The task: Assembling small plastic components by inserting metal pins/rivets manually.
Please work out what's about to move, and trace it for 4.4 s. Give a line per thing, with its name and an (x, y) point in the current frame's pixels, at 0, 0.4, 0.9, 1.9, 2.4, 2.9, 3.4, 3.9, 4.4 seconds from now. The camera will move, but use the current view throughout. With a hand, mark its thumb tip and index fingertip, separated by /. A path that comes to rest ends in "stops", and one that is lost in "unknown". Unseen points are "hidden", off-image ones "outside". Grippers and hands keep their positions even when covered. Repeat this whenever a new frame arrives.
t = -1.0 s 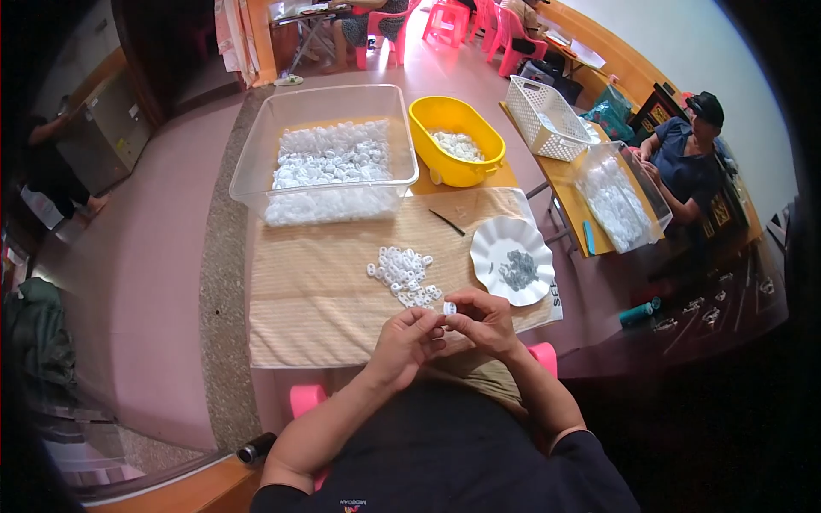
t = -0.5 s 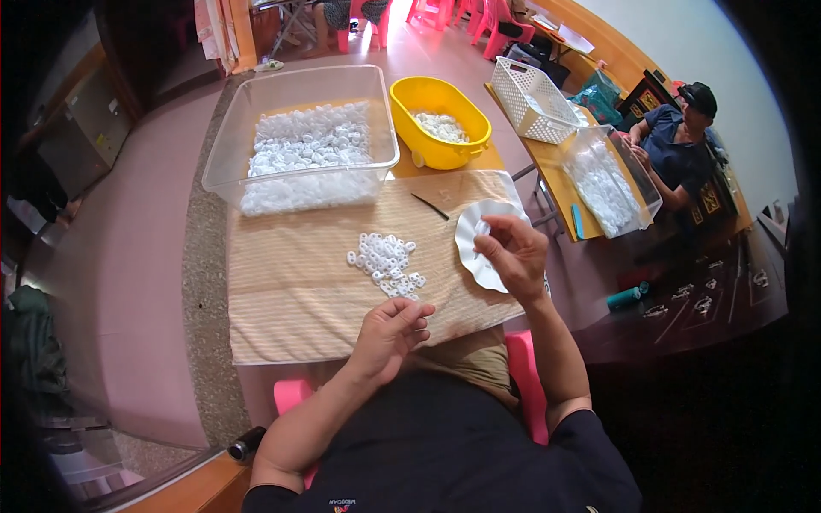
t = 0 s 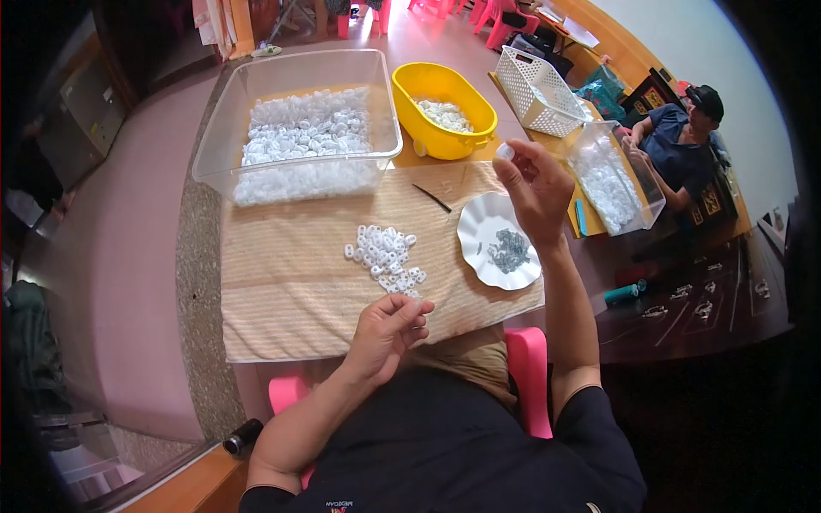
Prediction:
small white assembled plastic component: (504, 151) (510, 130) (512, 109) hidden hidden hidden hidden hidden hidden
small white oval plastic part: hidden hidden hidden hidden hidden (410, 279) (418, 301) stops
right hand: (496, 163)/(506, 145) (502, 138)/(510, 124) (506, 115)/(512, 103) (419, 248)/(416, 238) (411, 262)/(413, 259) (417, 280)/(418, 272) (421, 297)/(414, 296) (477, 267)/(478, 258) (499, 257)/(492, 253)

